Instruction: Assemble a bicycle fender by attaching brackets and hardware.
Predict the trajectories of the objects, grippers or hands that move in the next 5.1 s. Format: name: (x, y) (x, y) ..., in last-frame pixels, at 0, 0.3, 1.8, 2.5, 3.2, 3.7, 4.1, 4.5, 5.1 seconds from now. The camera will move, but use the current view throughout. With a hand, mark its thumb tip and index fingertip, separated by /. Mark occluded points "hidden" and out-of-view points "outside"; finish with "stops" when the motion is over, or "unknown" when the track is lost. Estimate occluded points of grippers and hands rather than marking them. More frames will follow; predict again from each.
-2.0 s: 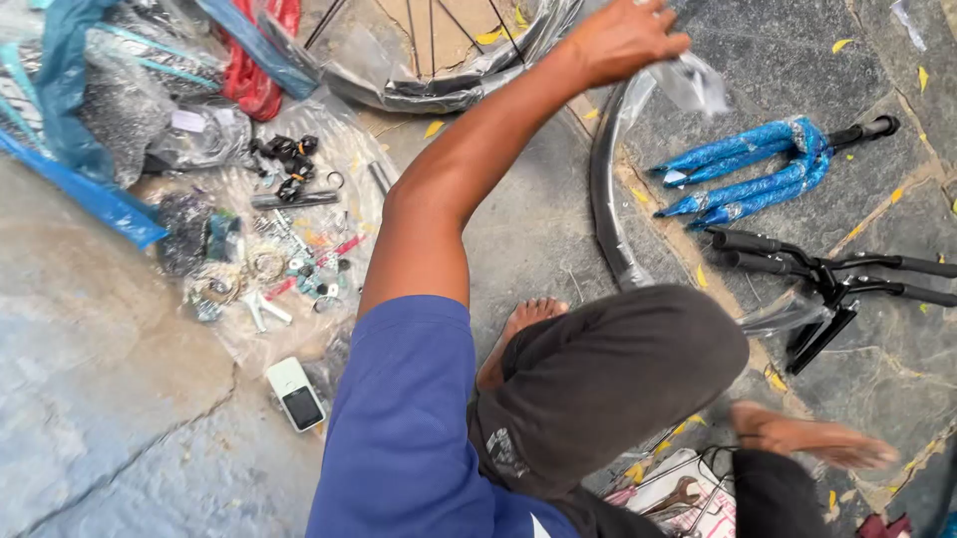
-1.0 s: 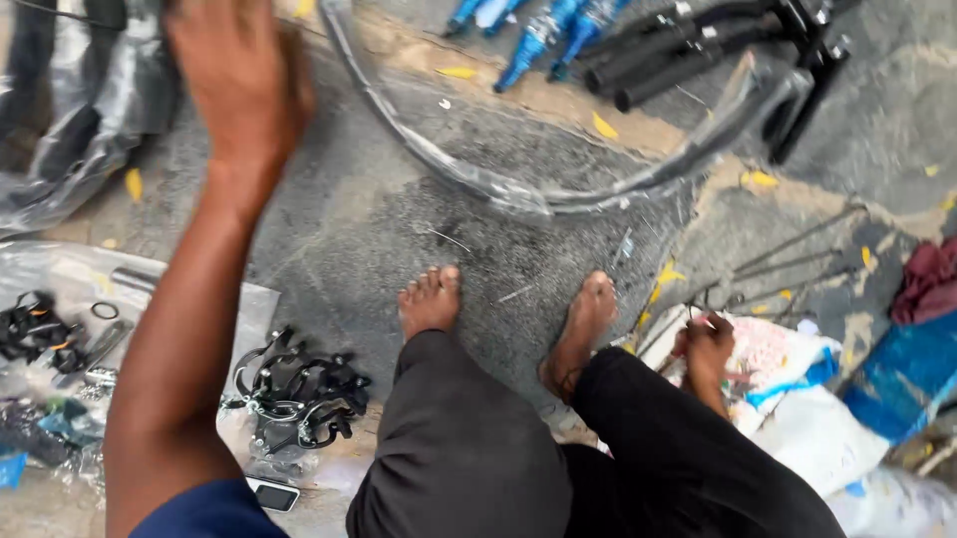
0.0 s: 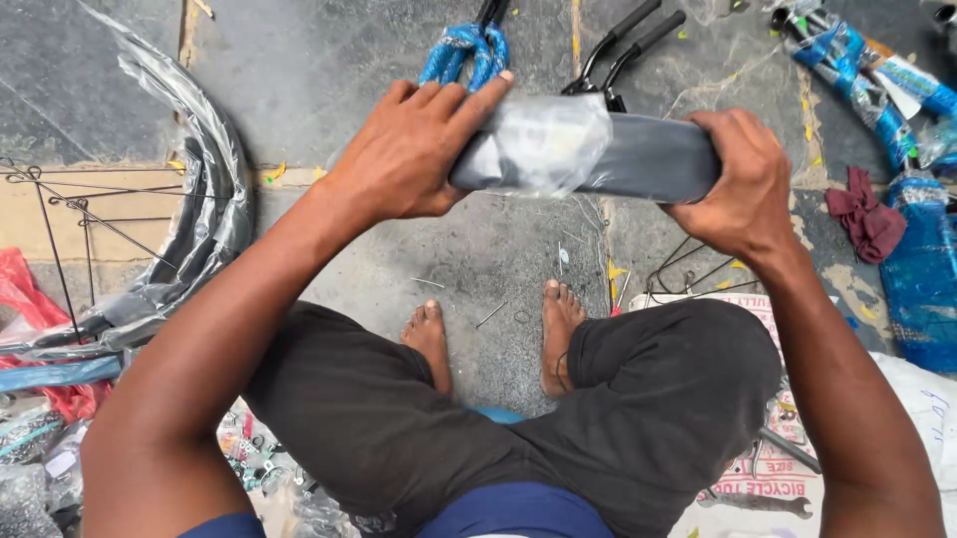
black fender in clear plastic sleeve: (576, 152) (578, 126) (559, 111) (575, 123) (523, 77) (501, 187) (527, 219) (513, 222) (512, 220)
left hand: (455, 189)/(510, 80) (445, 177)/(441, 89) (503, 208)/(488, 132) (509, 226)/(500, 138) (490, 176)/(479, 84) (474, 211)/(508, 132) (454, 234)/(483, 156) (479, 223)/(479, 166) (467, 229)/(473, 168)
right hand: (657, 187)/(687, 127) (707, 178)/(745, 126) (582, 190)/(553, 152) (675, 183)/(686, 175) (606, 195)/(623, 167) (571, 251)/(576, 171) (631, 227)/(655, 172) (588, 240)/(602, 177) (632, 262)/(650, 182)

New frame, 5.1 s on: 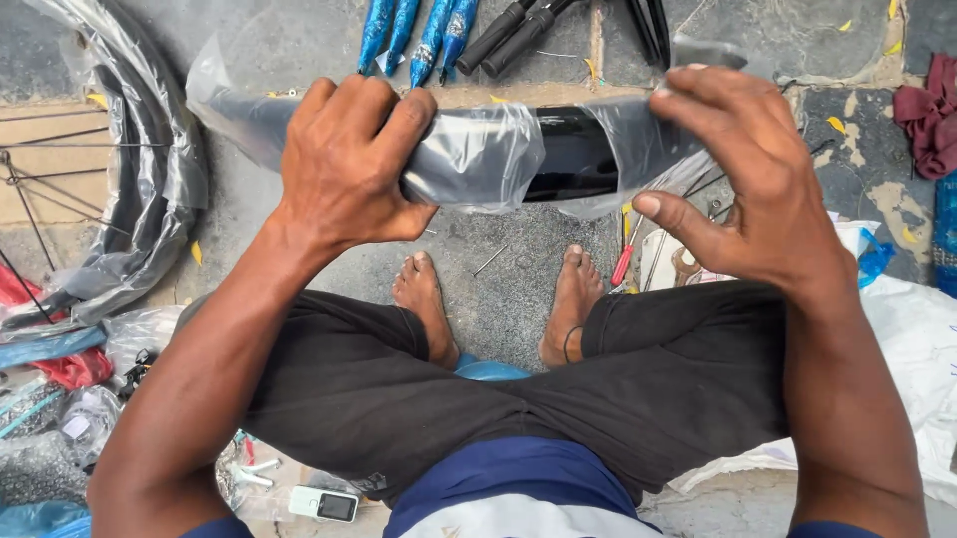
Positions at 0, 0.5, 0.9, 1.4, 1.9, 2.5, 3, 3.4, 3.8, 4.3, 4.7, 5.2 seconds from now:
black fender in clear plastic sleeve: (501, 154) (498, 135) (503, 143) (520, 150) (549, 99) (571, 73) (598, 76) (613, 73) (589, 62) (624, 91) (624, 98) (638, 59)
left hand: (432, 182)/(425, 108) (453, 170)/(454, 95) (419, 172)/(415, 94) (458, 179)/(487, 80) (535, 149)/(530, 115) (508, 75)/(510, 56) (609, 187)/(630, 170) outside outside outside (580, 68)/(578, 25) (622, 135)/(636, 112)
right hand: (630, 214)/(653, 108) (618, 114)/(619, 104) (633, 209)/(685, 52) (583, 200)/(554, 94) (575, 171)/(606, 69) (587, 149)/(636, 26) (571, 131)/(636, 44) (557, 104)/(683, 7) (558, 136)/(634, 33) (602, 132)/(603, 92) (592, 135)/(593, 92) (617, 108)/outside

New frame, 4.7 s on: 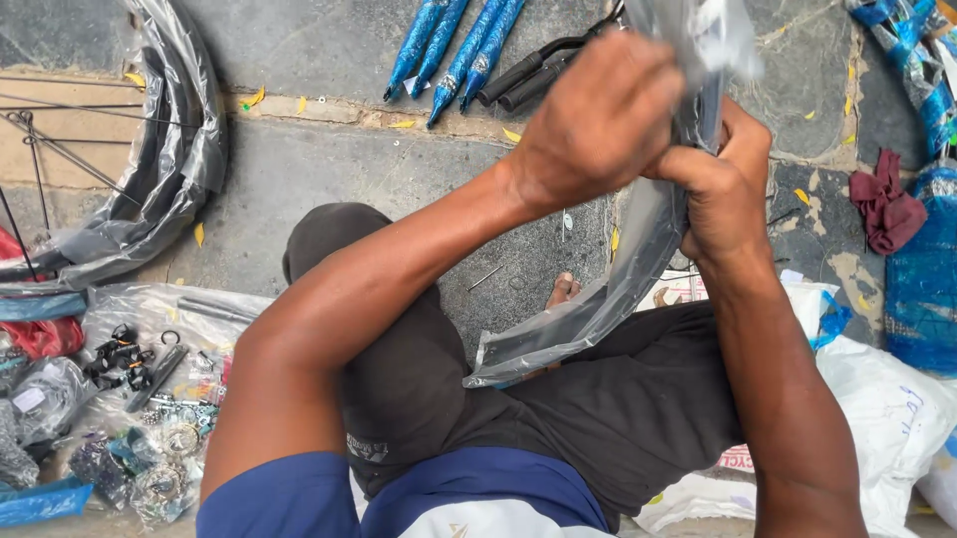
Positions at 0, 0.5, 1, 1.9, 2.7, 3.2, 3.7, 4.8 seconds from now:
black fender in clear plastic sleeve: (691, 127) (698, 103) (653, 118) (729, 104) (719, 96) (757, 99) (769, 91) (574, 69)
left hand: (660, 93)/(672, 53) (676, 165)/(694, 145) outside (719, 4)/outside (691, 94)/(687, 76) (699, 143)/(728, 121) (691, 125)/(697, 101) unknown
right hand: (651, 159)/(656, 123) (666, 147)/(776, 65) (606, 194)/(780, 80) (665, 151)/(732, 129) (684, 105)/(783, 90) (702, 103)/(804, 75) (694, 157)/(738, 125) (598, 206)/(657, 136)

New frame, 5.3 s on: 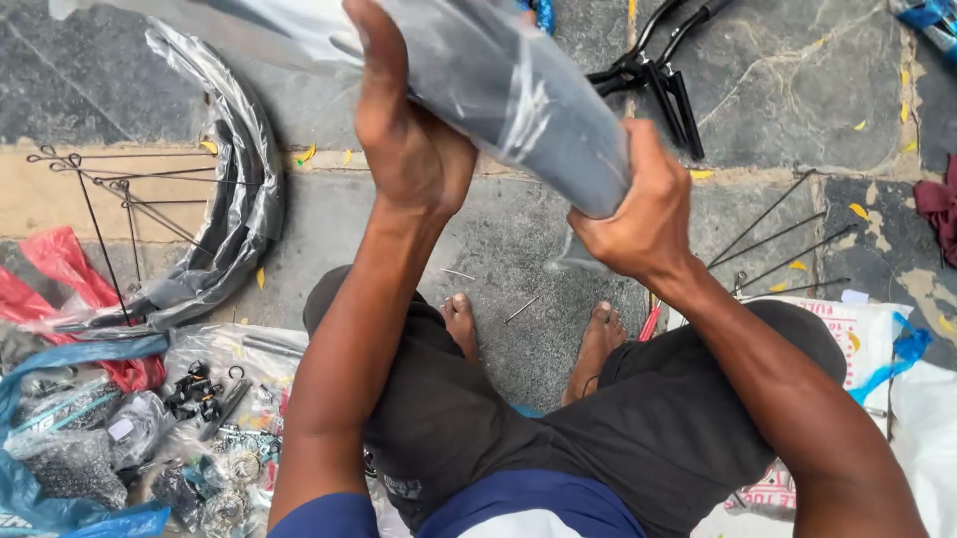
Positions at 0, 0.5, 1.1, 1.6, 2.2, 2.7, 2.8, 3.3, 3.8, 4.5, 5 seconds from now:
black fender in clear plastic sleeve: (538, 120) (615, 112) (632, 122) (614, 127) (606, 102) (548, 169) (536, 182) (576, 173) (558, 180) (502, 122) (413, 172)
left hand: (360, 36)/(441, 6) (546, 120)/(532, 50) (603, 113)/(594, 80) (567, 102)/(557, 100) (356, 15)/outside (439, 186)/(466, 114) (422, 183)/(434, 116) (484, 198)/(498, 78) (518, 192)/(548, 142) (553, 230)/(592, 173) (464, 214)/(461, 198)
right hand: (577, 197)/(609, 135) (627, 207)/(660, 157) (635, 241)/(613, 194) (622, 235)/(609, 177) (630, 197)/(674, 155) (643, 262)/(692, 137) (675, 279)/(730, 130) (695, 204)/(746, 169) (597, 206)/(633, 170) (577, 219)/(624, 179) (480, 309)/(540, 265)

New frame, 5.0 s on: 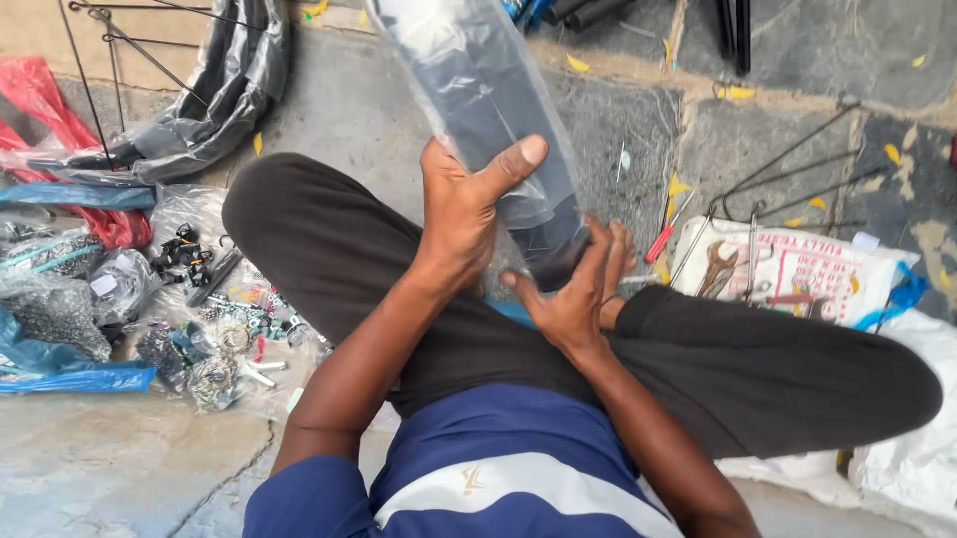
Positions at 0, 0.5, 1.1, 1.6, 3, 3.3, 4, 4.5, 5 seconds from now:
black fender in clear plastic sleeve: (471, 75) (591, 140) (599, 155) (577, 149) (491, 109) (523, 101) (611, 148) (606, 177) (606, 175)
thin metal nail: hidden hidden hidden hidden hidden hidden hidden (637, 227) (598, 216)
left hand: (536, 149)/(531, 123) (584, 261)/(569, 196) (562, 228)/(566, 190) (536, 207)/(549, 210) (548, 247)/(522, 208) (578, 221)/(555, 188) (606, 235)/(604, 201) stops
right hand: (521, 252)/(602, 214) (595, 240)/(598, 220) (601, 257)/(601, 242) (593, 277)/(587, 270) (592, 215)/(583, 191) (578, 208)/(565, 192) unknown

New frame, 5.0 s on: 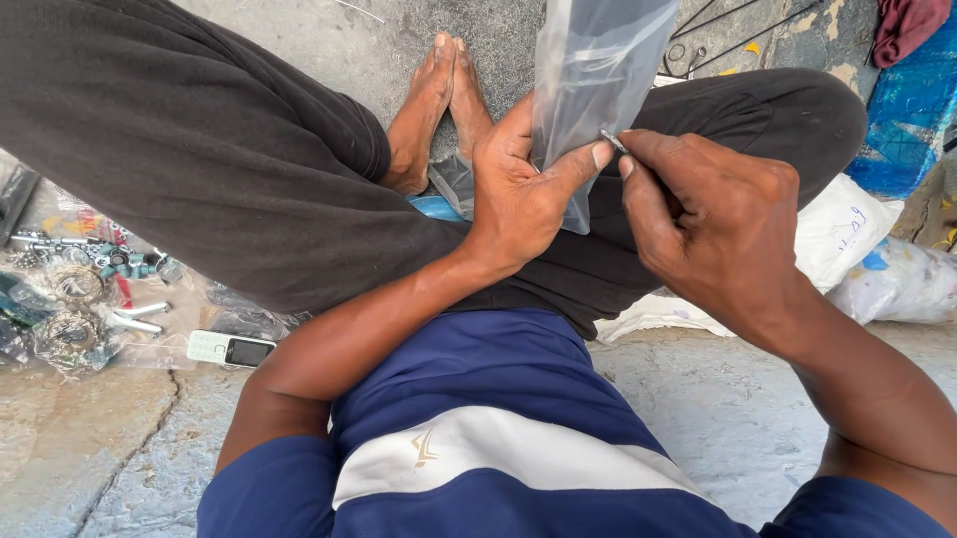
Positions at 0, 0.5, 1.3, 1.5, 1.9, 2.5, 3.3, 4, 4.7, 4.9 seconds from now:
black fender in clear plastic sleeve: (601, 60) (599, 56) (595, 78) (592, 94) (583, 109) (602, 47) outside outside outside outside
thin metal nail: (615, 142) (618, 147) (611, 154) (608, 151) (605, 160) (619, 136) (578, 61) hidden hidden hidden
small silver bracket with bolt: (609, 1) (609, 1) (609, 1) (609, 1) (609, 1) (609, 1) (609, 1) (609, 1) outside outside
left hand: (605, 151)/(600, 110) (605, 159)/(585, 98) (610, 163)/(604, 139) (595, 163)/(594, 134) (596, 165)/(598, 135) (604, 152)/(600, 103) (587, 54)/(571, 25) outside outside outside
right hand: (629, 163)/(626, 138) (629, 159)/(627, 146) (616, 165)/(639, 192) (608, 170)/(634, 198) (620, 168)/(640, 202) (617, 143)/(632, 153) (630, 8)/(638, 7) (593, 33)/(596, 15) outside outside

